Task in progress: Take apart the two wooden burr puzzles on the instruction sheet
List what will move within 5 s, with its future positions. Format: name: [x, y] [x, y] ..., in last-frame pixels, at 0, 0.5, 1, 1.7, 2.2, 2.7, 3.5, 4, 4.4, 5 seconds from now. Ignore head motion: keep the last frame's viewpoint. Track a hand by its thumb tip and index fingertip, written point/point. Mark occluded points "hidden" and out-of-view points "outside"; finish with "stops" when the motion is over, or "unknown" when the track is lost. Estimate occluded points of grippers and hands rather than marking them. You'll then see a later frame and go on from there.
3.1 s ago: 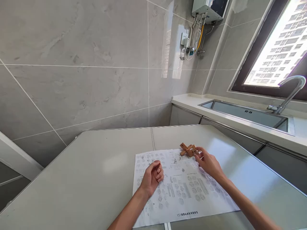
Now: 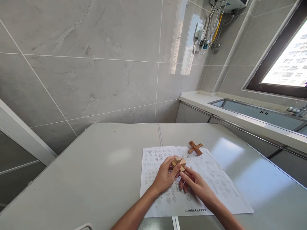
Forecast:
light wooden burr puzzle: [178, 164] [170, 157] [162, 155] [170, 154] [172, 155] hidden hidden hidden hidden hidden
light notched wooden piece: hidden hidden hidden hidden hidden [173, 161] [173, 172] [172, 171] [171, 170] [169, 167]
light notched wooden piece: hidden hidden hidden hidden hidden [164, 151] [158, 159] [160, 159] [160, 160] [162, 167]
left hand: [181, 164]/[183, 159] [168, 152]/[174, 153] [158, 147]/[167, 153] [166, 152]/[174, 156] [174, 160]/[176, 160] [167, 154]/[166, 154] [159, 162]/[160, 158] [163, 159]/[163, 159] [164, 157]/[164, 160] [175, 178]/[172, 161]
right hand: [179, 171]/[175, 174] [168, 169]/[166, 162] [167, 176]/[166, 162] [176, 156]/[175, 166] [179, 157]/[178, 166] [179, 163]/[183, 172] [175, 165]/[183, 172] [173, 163]/[183, 171] [169, 162]/[180, 172] [172, 162]/[174, 170]

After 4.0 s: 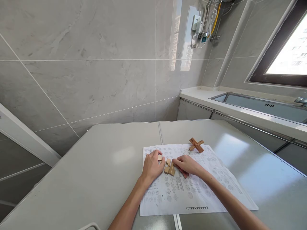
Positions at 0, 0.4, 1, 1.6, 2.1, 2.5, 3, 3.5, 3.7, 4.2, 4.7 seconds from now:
light notched wooden piece: [167, 167] [167, 167] [165, 166] [151, 153] stops
light notched wooden piece: [172, 169] [171, 168] [169, 165] [153, 151] stops
light notched wooden piece: [160, 158] [160, 158] [162, 165] [149, 154] stops
brown wooden cross puzzle: [196, 145] [196, 145] [196, 145] [196, 145] [197, 142] [182, 145] [178, 163] [176, 161] stops
left hand: [163, 157]/[163, 157] [163, 156]/[164, 158] [175, 176]/[172, 159] [160, 155]/[154, 146] [171, 162]/[174, 156] [175, 161]/[171, 150] [188, 181]/[179, 152] [185, 174]/[174, 149] [186, 173]/[174, 150] [186, 174]/[174, 150] [188, 176]/[175, 151]
right hand: [173, 161]/[183, 169] [169, 160]/[180, 170] [172, 160]/[174, 168] [177, 158]/[178, 166] [197, 141]/[192, 147] [184, 149]/[191, 159] [183, 160]/[190, 174] [180, 155]/[178, 160] [180, 155]/[178, 161] [180, 153]/[177, 160] [180, 153]/[178, 158]

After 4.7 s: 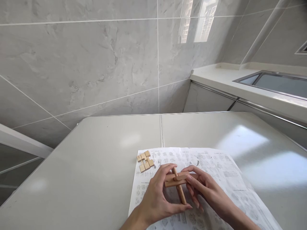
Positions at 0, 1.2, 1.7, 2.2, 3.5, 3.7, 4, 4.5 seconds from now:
brown wooden cross puzzle: [177, 180] [170, 175] [177, 181] [185, 181] [186, 187] stops
left hand: [194, 215]/[177, 167] [163, 174]/[170, 161] [187, 207]/[175, 168] [181, 193]/[181, 167] [178, 178]/[184, 186] [183, 185]/[186, 180] [185, 191]/[185, 183] [183, 185]/[190, 178]
right hand: [185, 175]/[181, 176] [189, 168]/[189, 164] [184, 187]/[175, 178] [186, 182]/[181, 175] [188, 184]/[179, 181] [189, 182]/[180, 178] [189, 182]/[180, 181] [188, 182]/[179, 182]

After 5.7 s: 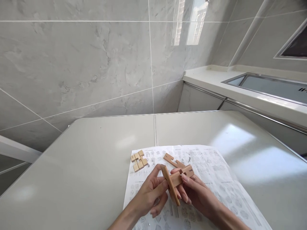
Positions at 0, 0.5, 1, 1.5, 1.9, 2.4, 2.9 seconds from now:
brown notched wooden slat: [174, 162] [174, 162] [174, 162] [173, 168] [178, 176] [183, 187] [159, 190]
brown slotted wooden slat: hidden [164, 176] [172, 187] [171, 183] [174, 186] [175, 195] [155, 201]
brown notched wooden slat: hidden [199, 154] [187, 158] [178, 163] [177, 166] [179, 177] [156, 177]
left hand: [168, 179]/[170, 180] [163, 169]/[167, 173] [169, 178]/[171, 178] [166, 175]/[167, 171] [167, 177]/[169, 167] [186, 202]/[181, 171] [164, 203]/[155, 176]
right hand: [181, 174]/[171, 178] [195, 152]/[188, 155] [186, 158]/[183, 156] [182, 162]/[175, 160] [182, 163]/[175, 161] [181, 165]/[173, 164] [181, 163]/[175, 163]

